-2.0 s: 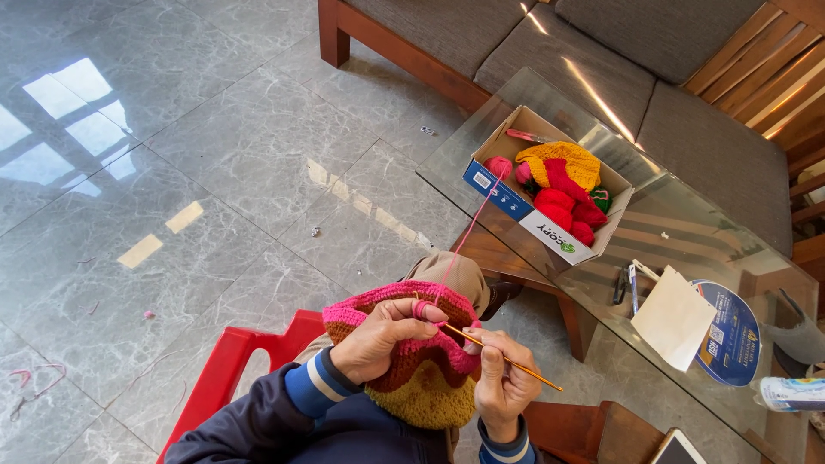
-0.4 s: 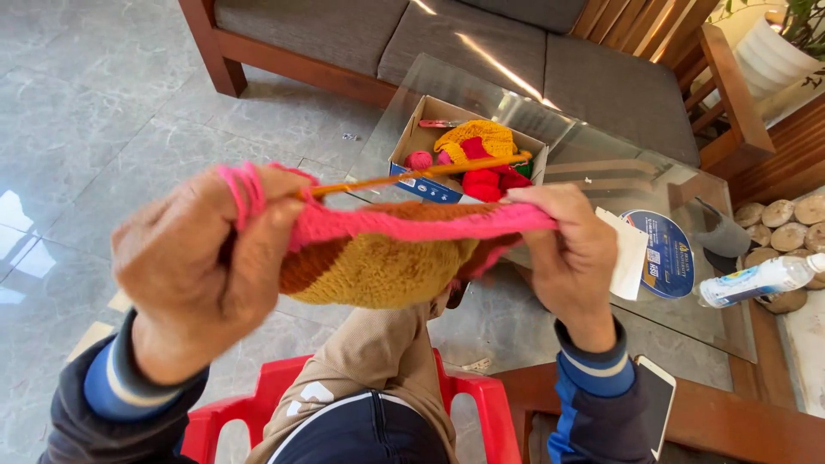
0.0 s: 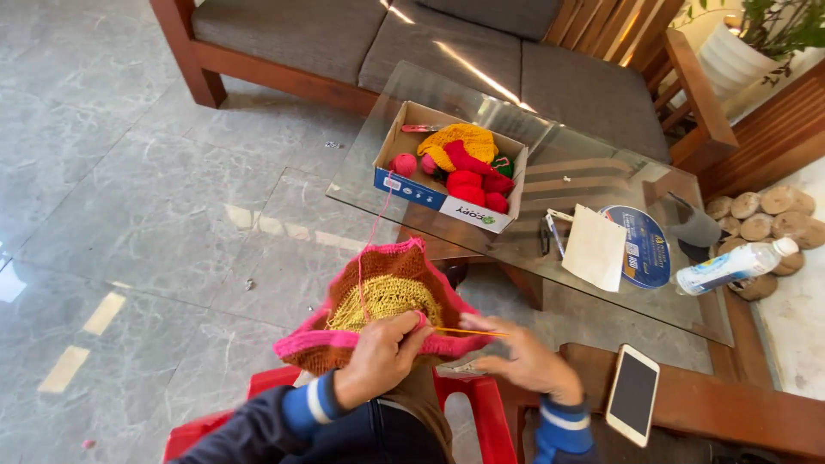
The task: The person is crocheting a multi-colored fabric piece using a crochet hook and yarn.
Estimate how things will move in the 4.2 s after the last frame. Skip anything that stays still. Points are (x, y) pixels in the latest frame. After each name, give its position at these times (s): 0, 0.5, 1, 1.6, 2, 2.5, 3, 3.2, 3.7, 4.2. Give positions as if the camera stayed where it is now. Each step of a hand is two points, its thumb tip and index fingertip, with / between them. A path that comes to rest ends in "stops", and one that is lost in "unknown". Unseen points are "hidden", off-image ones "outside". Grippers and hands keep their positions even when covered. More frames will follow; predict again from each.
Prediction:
orange crochet hook: (462, 331) (458, 304) (462, 321) (448, 340) (471, 314) (447, 366) (476, 356) (481, 336) (437, 339) (472, 356)
left hand: (429, 328)/(409, 343) (406, 314)/(410, 277) (360, 319)/(381, 331) (422, 340)/(374, 262) (413, 340)/(404, 279) (415, 320)/(388, 267) (417, 342)/(407, 276) (417, 342)/(406, 277) (423, 326)/(389, 274) (408, 337)/(403, 279)
right hand: (472, 366)/(462, 319) (446, 303)/(433, 312) (462, 314)/(448, 327) (435, 330)/(433, 324) (475, 307)/(460, 312) (428, 352)/(429, 339) (462, 351)/(456, 337) (476, 329)/(459, 328) (421, 331)/(419, 317) (458, 350)/(456, 338)

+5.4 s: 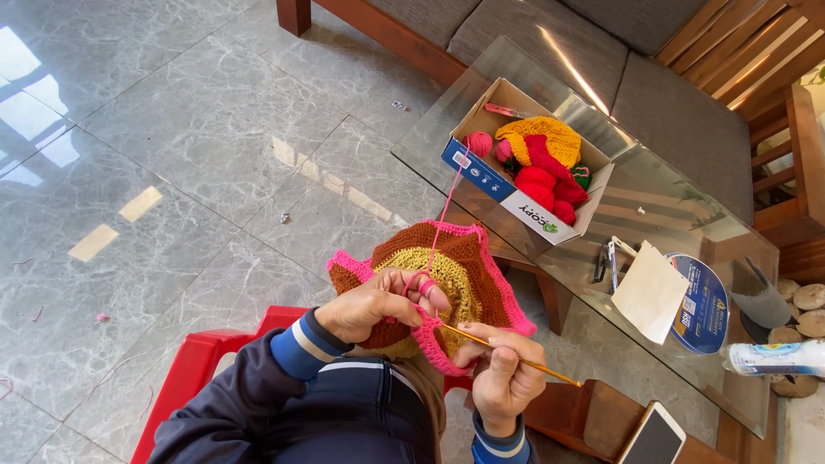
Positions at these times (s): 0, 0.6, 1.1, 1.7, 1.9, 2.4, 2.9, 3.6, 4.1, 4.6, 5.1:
orange crochet hook: (511, 354) (510, 326) (509, 321) (512, 325) (516, 323) (473, 355) (509, 360) (490, 308) (484, 309) (500, 312) (474, 350)
left hand: (420, 323)/(445, 307) (459, 335)/(476, 287) (422, 283)/(455, 275) (446, 321)/(457, 262) (444, 320)/(455, 266) (445, 305)/(440, 255) (440, 310)/(449, 265) (442, 312)/(420, 230) (422, 294)/(440, 308) (436, 325)/(447, 303) (443, 301)/(448, 285)
right hand: (508, 349)/(498, 342) (507, 320)/(494, 314) (512, 315)/(498, 318) (520, 324)/(503, 315) (521, 319)/(506, 317) (459, 341)/(465, 326) (499, 349)/(481, 330) (496, 306)/(481, 300) (495, 302)/(480, 302) (512, 305)/(493, 308) (460, 338)/(462, 322)

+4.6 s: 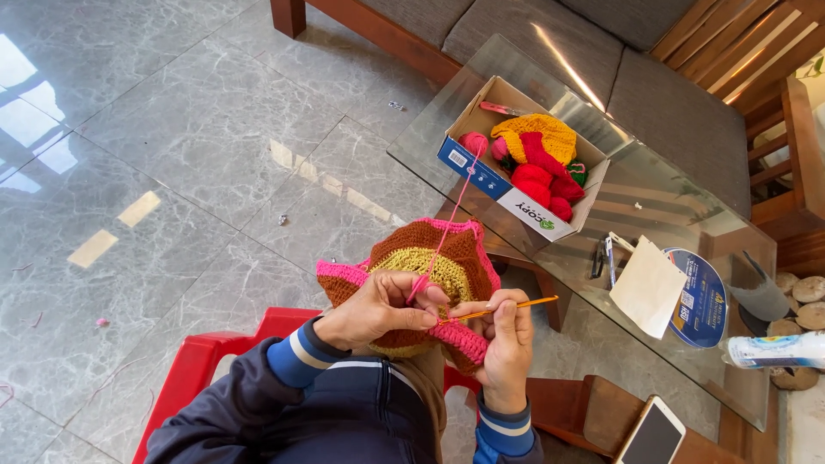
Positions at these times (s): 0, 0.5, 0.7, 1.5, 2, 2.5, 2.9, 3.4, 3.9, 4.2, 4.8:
pink, brown and yellow crochet piece: (418, 284) (421, 280) (422, 279) (420, 283) (420, 279) (424, 284) (416, 281) (436, 308) (427, 287) (428, 282) (427, 291)
orange crochet hook: (498, 309) (472, 347) (463, 343) (503, 319) (458, 338) (494, 366) (482, 315) (509, 371) (489, 344) (471, 355) (503, 363)
left hand: (435, 323)/(445, 301) (441, 299)/(445, 283) (433, 290)/(440, 263) (443, 305)/(435, 236) (453, 319)/(434, 245) (435, 310)/(451, 260) (456, 322)/(463, 265) (421, 331)/(377, 334) (460, 320)/(411, 230) (457, 323)/(424, 231) (437, 320)/(439, 231)
right hand: (510, 302)/(491, 305) (459, 335)/(460, 319) (447, 324)/(451, 313) (512, 317)/(495, 312) (448, 325)/(452, 323) (485, 356)/(481, 342) (487, 311)/(473, 311) (526, 356)/(503, 367) (486, 339)/(477, 325) (461, 333)/(463, 327) (498, 353)/(493, 337)

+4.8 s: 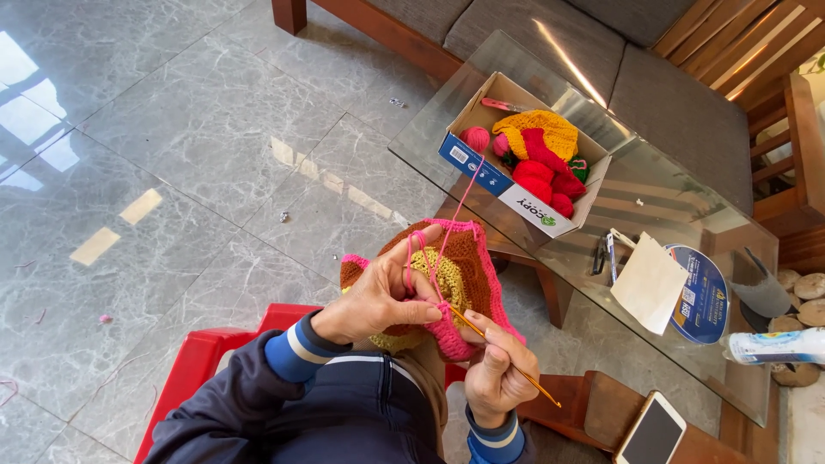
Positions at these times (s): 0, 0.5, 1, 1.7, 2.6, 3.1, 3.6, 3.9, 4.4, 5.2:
orange crochet hook: (504, 357) (504, 361) (496, 362) (504, 321) (505, 347) (510, 330) (498, 317) (486, 341) (508, 311) (468, 348)
left hand: (439, 314)/(441, 227) (434, 327)/(458, 263) (417, 326)/(452, 292) (455, 325)/(451, 244) (437, 323)/(465, 277) (442, 326)/(462, 267) (437, 337)/(453, 255) (451, 322)/(453, 246) (441, 316)/(452, 259) (447, 313)/(451, 263)
right hand: (499, 348)/(494, 331) (500, 357)/(491, 344) (488, 357)/(480, 343) (512, 318)/(496, 318) (503, 347)/(493, 335) (517, 329)/(499, 324) (503, 309)/(489, 314) (475, 334)/(480, 321) (524, 305)/(503, 304) (456, 328)/(458, 321)

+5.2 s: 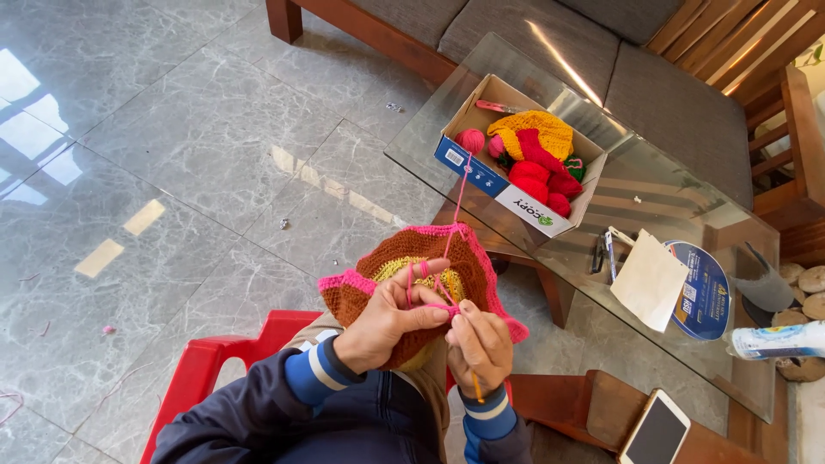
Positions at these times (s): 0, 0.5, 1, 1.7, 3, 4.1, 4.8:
pink, brown and yellow crochet piece: (418, 286) (415, 285) (433, 300) (419, 282) (421, 289) (425, 291) (414, 286)
orange crochet hook: (467, 348) (497, 320) (506, 342) (484, 339) (497, 366) (505, 368) (503, 320)
left hand: (444, 313)/(448, 263) (446, 312)/(448, 284) (423, 295)/(392, 310) (452, 317)/(445, 237) (441, 314)/(458, 261) (427, 310)/(449, 272) (446, 311)/(461, 276)
right hand: (454, 327)/(456, 321) (496, 316)/(481, 311) (519, 334)/(501, 334) (476, 331)/(472, 317) (489, 360)/(487, 341) (500, 366)/(494, 343) (497, 315)/(487, 313)

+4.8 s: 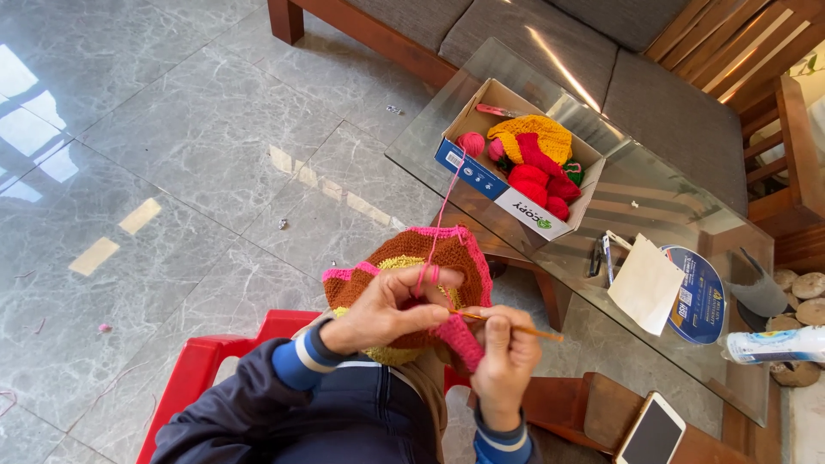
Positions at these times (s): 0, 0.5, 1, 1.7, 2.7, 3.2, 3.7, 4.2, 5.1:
pink, brown and yellow crochet piece: (415, 289) (418, 296) (414, 288) (416, 294) (416, 293) (433, 307) (423, 287) (418, 294) (420, 294)
orange crochet hook: (503, 324) (516, 321) (494, 327) (511, 343) (498, 322) (504, 353) (474, 347) (520, 354) (505, 365)
left hand: (446, 313)/(461, 279) (439, 358)/(463, 246) (450, 322)/(449, 255) (445, 308)/(445, 255) (446, 316)/(453, 292) (405, 319)/(435, 321) (465, 334)/(445, 239) (444, 316)/(453, 262) (437, 319)/(458, 271)
right hand: (497, 318)/(487, 316) (524, 314)/(507, 319) (487, 325)/(487, 310) (505, 339)/(496, 327) (501, 320)/(487, 314) (515, 346)/(495, 350) (463, 343)/(468, 332) (520, 349)/(509, 341) (499, 357)/(498, 343)

